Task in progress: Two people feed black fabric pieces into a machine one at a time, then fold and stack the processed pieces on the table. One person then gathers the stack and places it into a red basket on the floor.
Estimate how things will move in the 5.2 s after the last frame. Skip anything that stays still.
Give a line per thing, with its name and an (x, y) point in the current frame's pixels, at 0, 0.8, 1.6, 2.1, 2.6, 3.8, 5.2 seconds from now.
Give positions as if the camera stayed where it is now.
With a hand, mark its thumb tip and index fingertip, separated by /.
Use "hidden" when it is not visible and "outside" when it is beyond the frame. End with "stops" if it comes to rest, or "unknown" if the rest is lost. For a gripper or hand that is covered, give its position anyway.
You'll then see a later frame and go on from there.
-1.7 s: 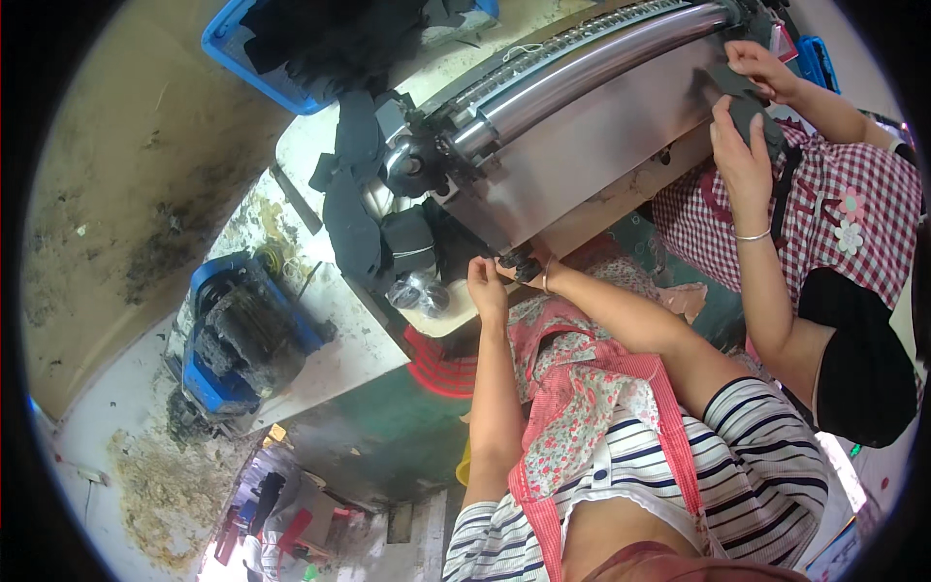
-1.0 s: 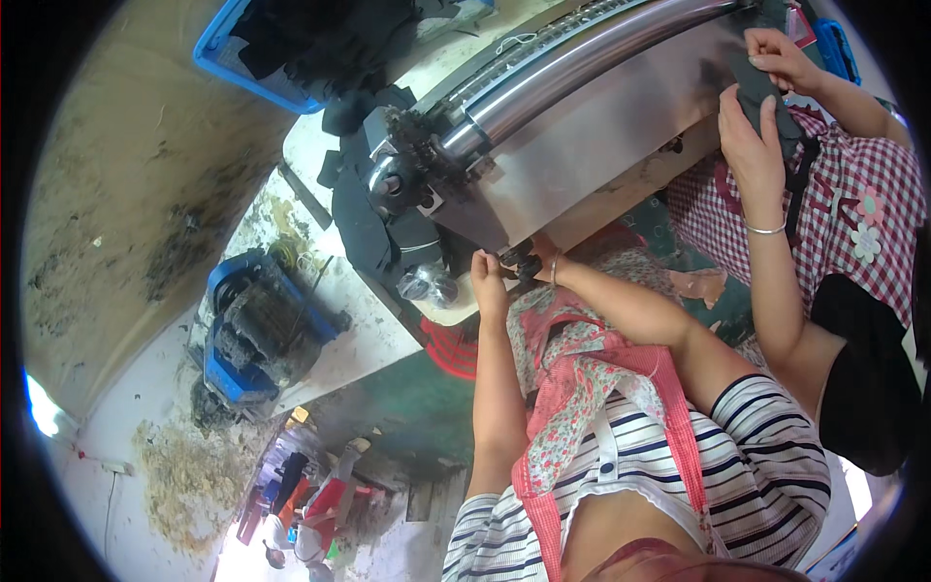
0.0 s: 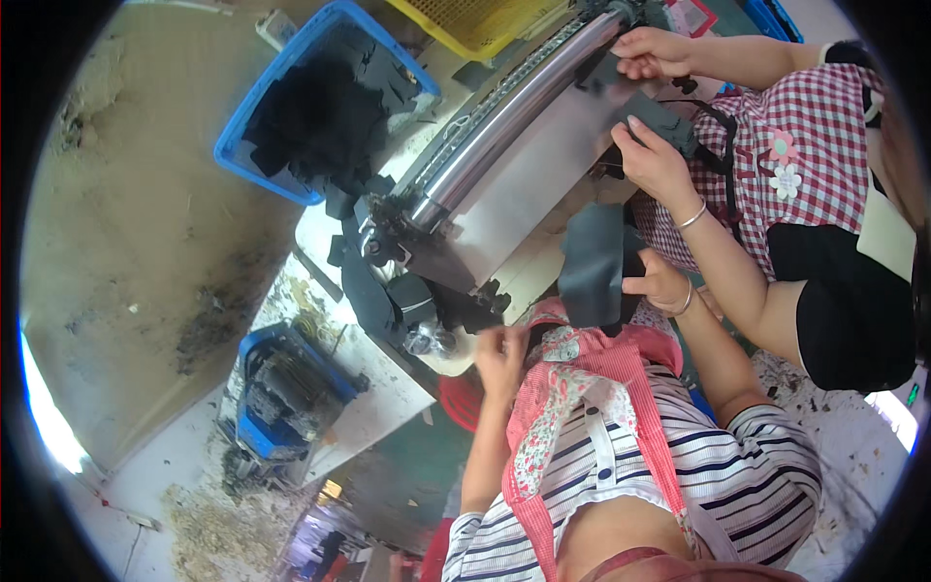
stack of large black fabric pieces: (596, 265) (550, 233) (513, 302) (549, 311) (575, 325) (560, 314) (546, 214)
left hand: (505, 331)/(504, 327) (487, 246)/(531, 225) (518, 312)/(496, 292) (510, 322)/(514, 295) (540, 329)/(540, 319) (529, 308)/(524, 299) (421, 131)/(408, 118)
right hand: (621, 284)/(602, 254) (574, 230)/(559, 213) (550, 300)/(560, 283) (572, 275)/(556, 281) (622, 298)/(602, 288) (434, 157)/(463, 137) (560, 198)/(563, 185)

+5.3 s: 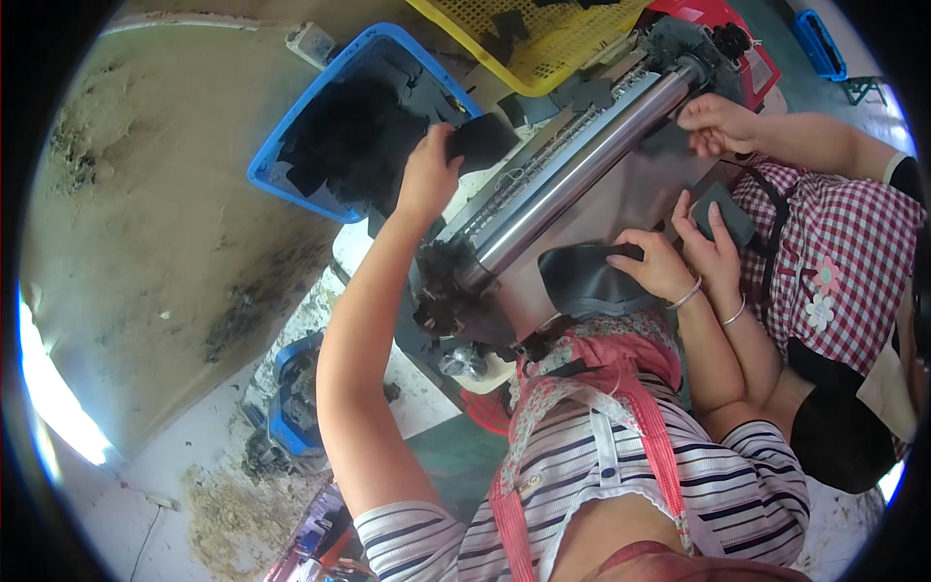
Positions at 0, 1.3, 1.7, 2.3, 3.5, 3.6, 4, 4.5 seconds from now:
stack of large black fabric pieces: (594, 278) (609, 308) (597, 298) (600, 276) stops
black fabric piece: hidden hidden hidden hidden hidden (515, 167) (518, 167) (485, 141)
left hand: (464, 163)/(456, 133) (459, 186)/(456, 183) (514, 202)/(505, 190) (505, 214)/(515, 200) (488, 192)/(505, 183) (499, 205)/(511, 200) (517, 206)/(514, 202) (484, 190)/(510, 172)
right hand: (612, 262)/(617, 247) (624, 285)/(636, 295) (608, 276)/(611, 277) (605, 248)/(621, 245) (610, 252)/(619, 247) (609, 250)/(620, 247) (600, 242)/(617, 237) (611, 255)/(623, 250)

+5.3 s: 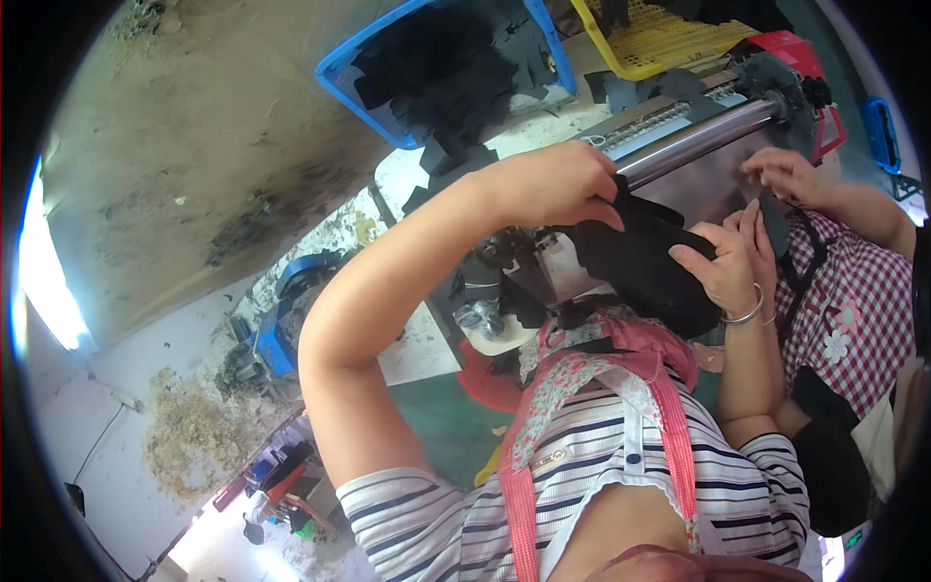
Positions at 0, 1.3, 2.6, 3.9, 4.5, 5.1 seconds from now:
stack of large black fabric pieces: (652, 274) (665, 274) (653, 266) (659, 282) (635, 263) hidden
black fabric piece: (628, 204) (531, 99) hidden hidden hidden hidden
left hand: (616, 227)/(596, 210) (513, 108)/(507, 86) (471, 214)/(466, 201) (582, 129)/(579, 112) (595, 168)/(587, 150) (606, 166)/(600, 157)
right hand: (671, 250)/(679, 253) (686, 249)/(691, 239) (677, 266)/(680, 254) (665, 263)/(666, 250) (651, 242)/(664, 233) (659, 205)/(680, 180)

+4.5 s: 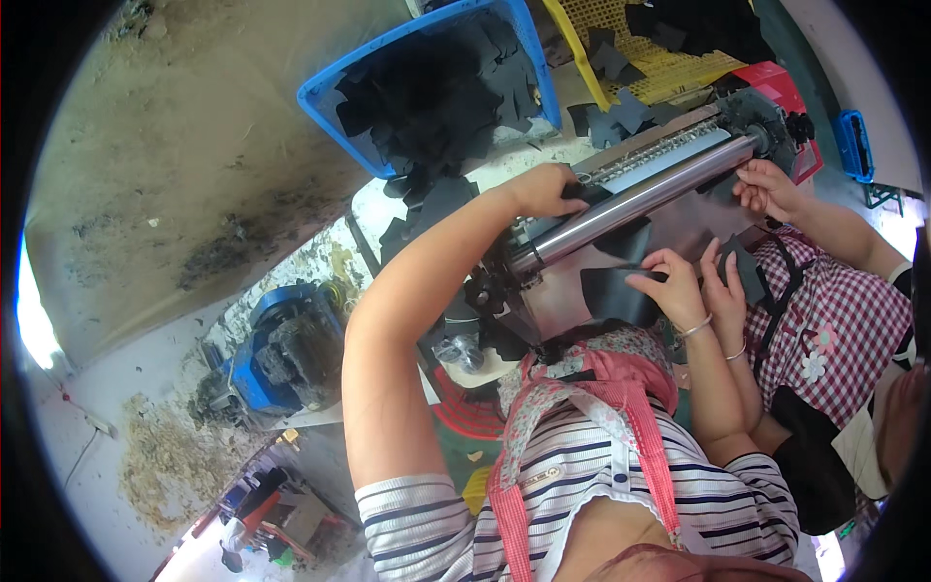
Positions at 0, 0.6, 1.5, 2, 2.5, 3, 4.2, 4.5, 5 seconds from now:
black fabric piece: hidden (620, 230) (467, 143) hidden hidden hidden hidden hidden hidden
black fabric piece: hidden hidden (457, 203) (455, 194) (460, 178) (490, 204) (452, 167) stops
small stack of black fabric pieces: hidden hidden (503, 326) (503, 326) (503, 326) (503, 326) (513, 323) (515, 322) (523, 357)
left hand: (580, 202)/(572, 183) (592, 200)/(586, 191) (431, 205)/(428, 194) (427, 218)/(422, 217) (417, 202)/(408, 192) (434, 245)/(435, 235) (520, 336)/(494, 331) (524, 334)/(504, 333) (515, 339)/(515, 333)
right hand: (635, 274)/(646, 265) (643, 239)/(664, 214) (451, 141)/(465, 128) (479, 213)/(470, 209) (439, 191)/(434, 173) (483, 207)/(469, 200) (570, 300)/(575, 277) (553, 323)/(553, 309) (534, 372)/(526, 348)

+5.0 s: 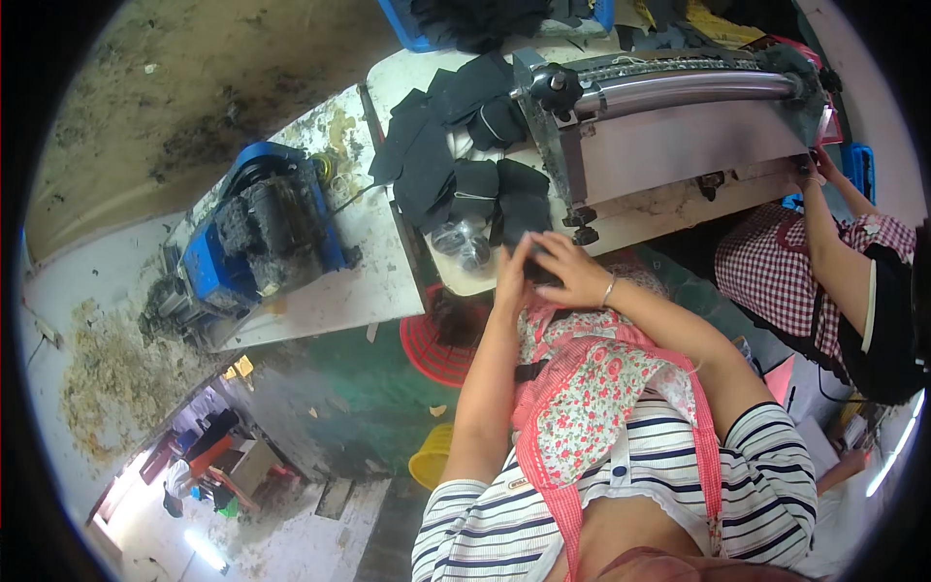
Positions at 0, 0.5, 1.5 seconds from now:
small stack of black fabric pieces: (535, 262) (603, 326) (589, 281)
left hand: (529, 240)/(528, 236) (563, 339)/(577, 313) (571, 295)/(558, 254)
right hand: (547, 282)/(541, 251) (630, 325)/(612, 281) (615, 261)/(587, 253)

